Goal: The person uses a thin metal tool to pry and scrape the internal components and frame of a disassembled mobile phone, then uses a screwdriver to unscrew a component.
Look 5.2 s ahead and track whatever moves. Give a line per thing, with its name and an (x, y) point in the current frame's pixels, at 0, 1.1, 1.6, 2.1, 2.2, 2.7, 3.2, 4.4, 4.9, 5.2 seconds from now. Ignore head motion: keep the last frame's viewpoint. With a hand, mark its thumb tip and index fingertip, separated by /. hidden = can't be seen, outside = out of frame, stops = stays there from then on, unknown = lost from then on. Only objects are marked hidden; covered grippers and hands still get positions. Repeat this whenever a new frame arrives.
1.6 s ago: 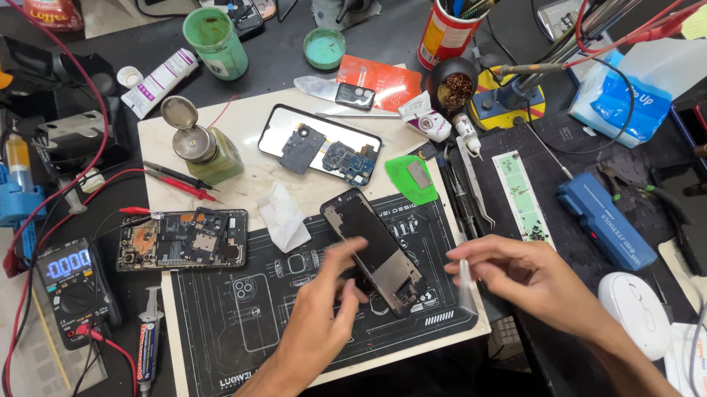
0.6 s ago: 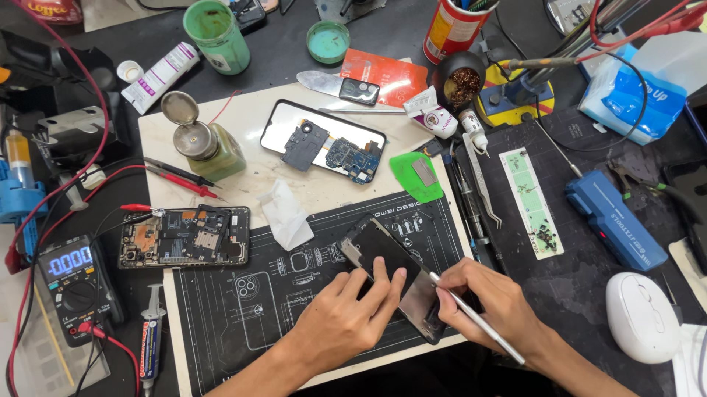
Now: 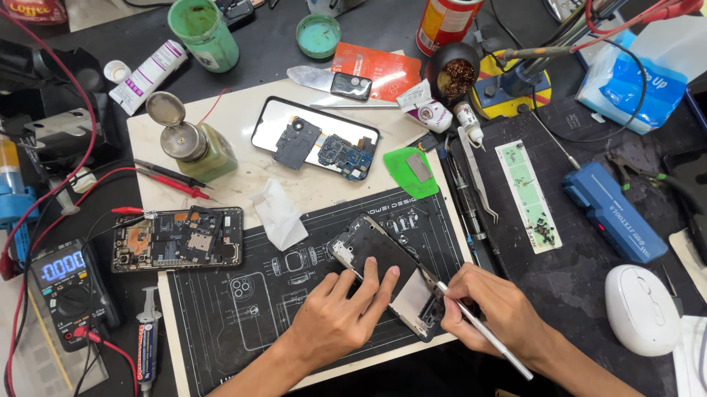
thin silver metal scraper tool: (477, 324) (474, 307) (469, 312) (467, 313) (463, 313) (465, 312) (467, 315) (473, 314) (465, 315) (467, 320)
right hand: (448, 304)/(456, 296) (440, 290)/(450, 279) (435, 292)/(444, 286) (433, 294)/(440, 285) (434, 294)/(441, 286) (431, 294)/(439, 281) (432, 296)/(439, 283) (437, 292)/(446, 282) (432, 294)/(436, 280) (431, 294)/(439, 283)

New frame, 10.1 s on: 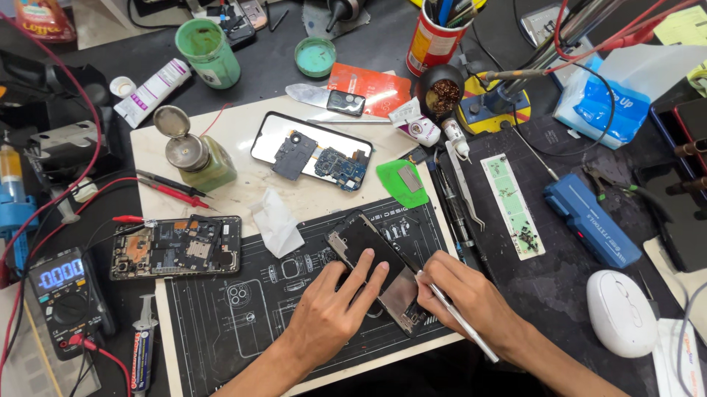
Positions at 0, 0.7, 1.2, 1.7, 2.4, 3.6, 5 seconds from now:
right hand: (422, 291)/(432, 283) (419, 295)/(426, 285) (422, 296)/(429, 285) (421, 296)/(427, 285) (422, 285)/(425, 267) (421, 296)/(419, 279) (427, 299)/(419, 278)

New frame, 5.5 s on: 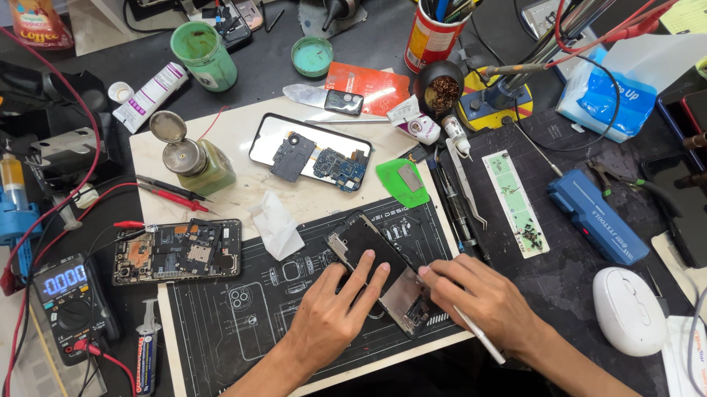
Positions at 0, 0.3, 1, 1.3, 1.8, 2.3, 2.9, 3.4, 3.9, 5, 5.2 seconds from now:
black and silver phone frame: (382, 273) (382, 274) (382, 273) (381, 273) (382, 273) (381, 273) (381, 272) (380, 273) (383, 275) (389, 287) (389, 287)
left hand: (360, 296)/(382, 262) (360, 295)/(382, 263) (360, 296)/(382, 262) (360, 296)/(381, 261) (361, 295)/(381, 261) (360, 296)/(381, 261) (361, 296)/(381, 262) (359, 298)/(380, 261) (360, 298)/(383, 263) (367, 305)/(389, 275) (366, 304)/(388, 275)
right hand: (431, 292)/(424, 272) (430, 297)/(422, 277) (431, 297)/(430, 281) (434, 298)/(434, 283) (432, 299)/(432, 286) (428, 300)/(429, 285) (429, 301)/(429, 285) (426, 299)/(430, 285) (427, 300)/(434, 288) stops

